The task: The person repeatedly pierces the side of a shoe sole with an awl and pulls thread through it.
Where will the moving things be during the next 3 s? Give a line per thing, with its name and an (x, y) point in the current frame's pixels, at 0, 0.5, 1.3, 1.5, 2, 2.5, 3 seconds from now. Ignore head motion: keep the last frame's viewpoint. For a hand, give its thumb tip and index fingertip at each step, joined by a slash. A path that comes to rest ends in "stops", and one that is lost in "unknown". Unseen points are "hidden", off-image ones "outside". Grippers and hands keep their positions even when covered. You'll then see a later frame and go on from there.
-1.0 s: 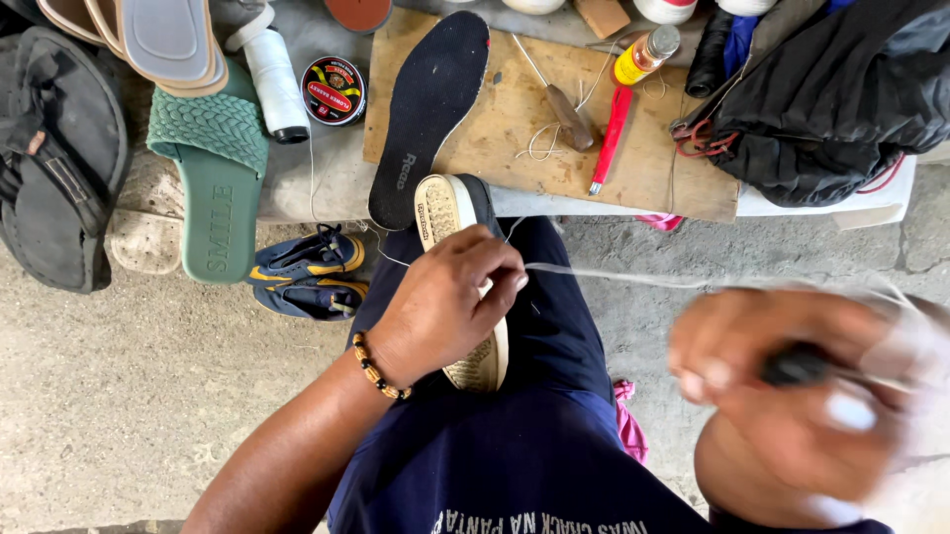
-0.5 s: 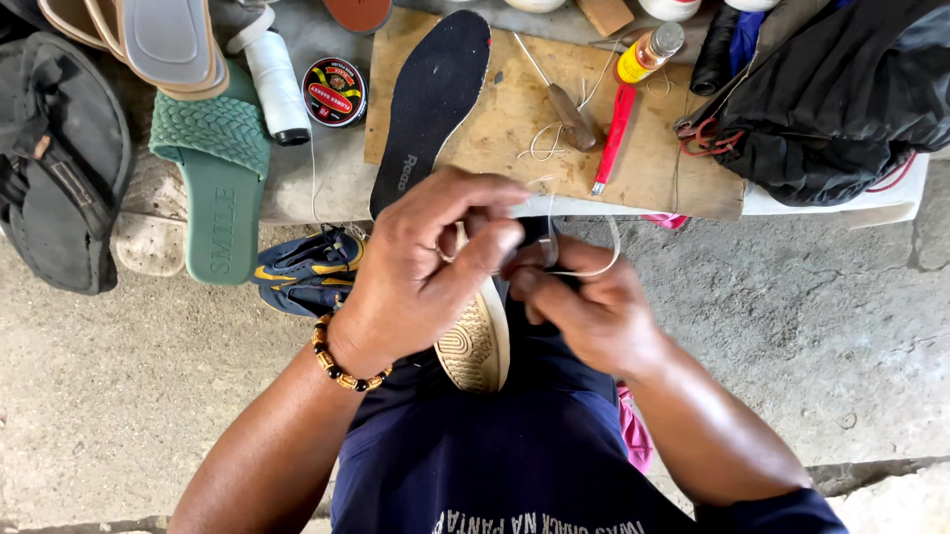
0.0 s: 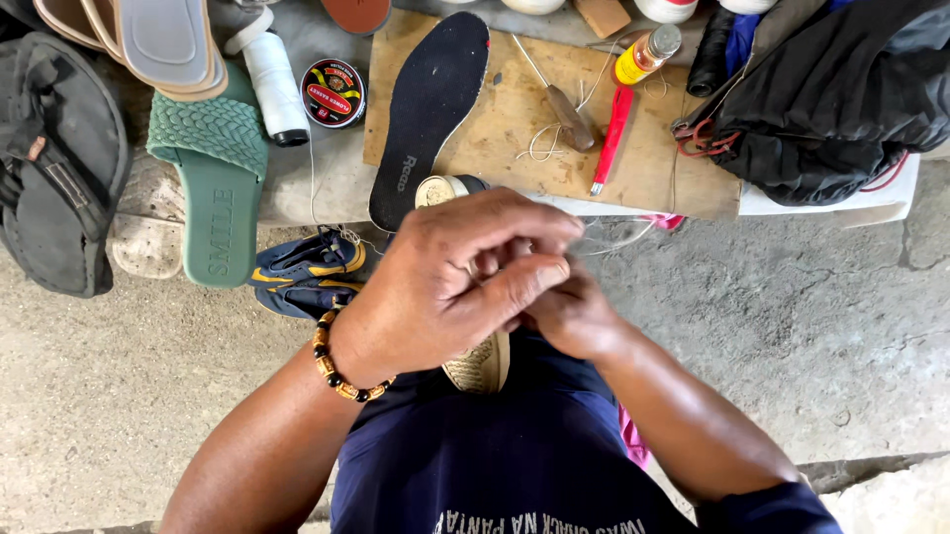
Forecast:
dark sneaker with cream sole: (469, 285) (466, 283) (458, 281) (456, 280) (458, 280) (452, 290) (470, 323)
black-handled awl: (567, 297) (522, 282) (509, 288) (508, 281) (515, 282) (496, 297) (512, 314)
white stitching thread: (616, 245) (545, 258) (527, 248) (522, 249) (501, 280) (517, 260) (532, 278)
left hand: (553, 268)/(576, 242) (438, 293)/(421, 275) (451, 297)/(442, 290) (438, 293)/(414, 300) (411, 296)/(384, 302) (471, 338)/(428, 253) (487, 365)/(459, 280)
right hand: (530, 263)/(522, 250) (499, 294)/(497, 252) (467, 308)/(497, 295) (466, 308)/(499, 295) (475, 308)/(494, 291) (461, 320)/(477, 255) (476, 327)/(493, 273)

